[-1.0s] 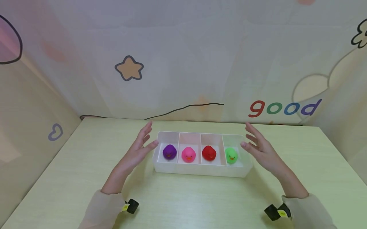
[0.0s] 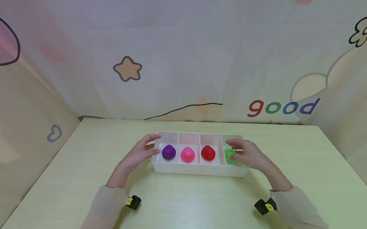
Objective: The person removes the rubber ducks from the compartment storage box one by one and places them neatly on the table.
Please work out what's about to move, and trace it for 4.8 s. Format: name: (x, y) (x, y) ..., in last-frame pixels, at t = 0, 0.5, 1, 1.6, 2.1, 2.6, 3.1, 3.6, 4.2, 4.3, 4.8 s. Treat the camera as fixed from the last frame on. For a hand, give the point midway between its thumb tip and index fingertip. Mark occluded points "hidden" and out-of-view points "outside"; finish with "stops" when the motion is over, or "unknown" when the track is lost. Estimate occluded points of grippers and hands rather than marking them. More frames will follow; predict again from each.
green rubber duck: (229, 155) (229, 155) (228, 155) (232, 143) (239, 132) (247, 124) (245, 130) (243, 133) stops
right hand: (226, 147) (226, 152) (226, 153) (232, 142) (241, 131) (248, 123) (245, 128) (244, 132) (245, 131) (246, 131) (244, 127)

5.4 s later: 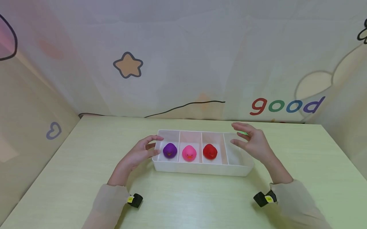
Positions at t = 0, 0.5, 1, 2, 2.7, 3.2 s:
red rubber duck: (210, 151) (210, 151) (210, 151) (208, 152) (210, 147) (213, 144)
right hand: (231, 131) (218, 139) (208, 145) (207, 153) (207, 147) (214, 142)

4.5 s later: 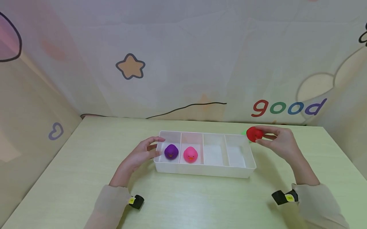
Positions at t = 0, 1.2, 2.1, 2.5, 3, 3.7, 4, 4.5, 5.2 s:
red rubber duck: (254, 134) (264, 137) stops
right hand: (253, 133) (263, 134) (261, 135) (262, 135) (259, 132) (234, 137) (219, 140) (204, 143) (190, 146)

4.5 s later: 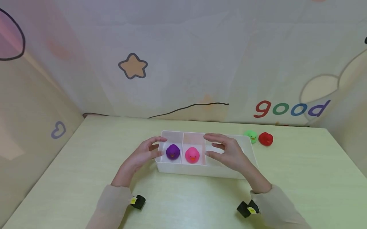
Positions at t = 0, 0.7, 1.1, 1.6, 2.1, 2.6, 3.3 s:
pink rubber duck: (192, 155) (192, 155) (191, 155) (189, 155) (190, 149) (199, 147) (231, 142)
right hand: (206, 143) (192, 146) (190, 152) (194, 153) (190, 149) (199, 146) (231, 140)

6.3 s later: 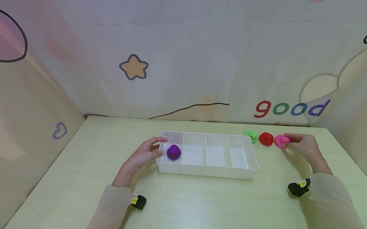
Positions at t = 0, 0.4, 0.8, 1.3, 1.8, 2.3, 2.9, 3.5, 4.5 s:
right hand: (279, 137) (280, 135) (279, 133) (263, 134) (243, 140) (217, 143) (187, 146) (174, 147) (175, 151)

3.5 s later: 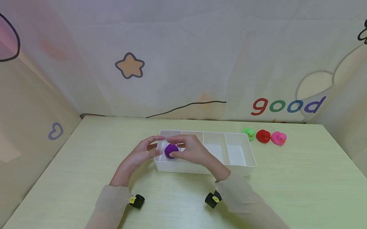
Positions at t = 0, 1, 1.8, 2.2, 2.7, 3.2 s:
purple rubber duck: (171, 151) (167, 153) (169, 147) (179, 142) (201, 135) (229, 133)
right hand: (172, 145) (173, 150) (174, 147) (180, 142) (204, 135) (230, 132)

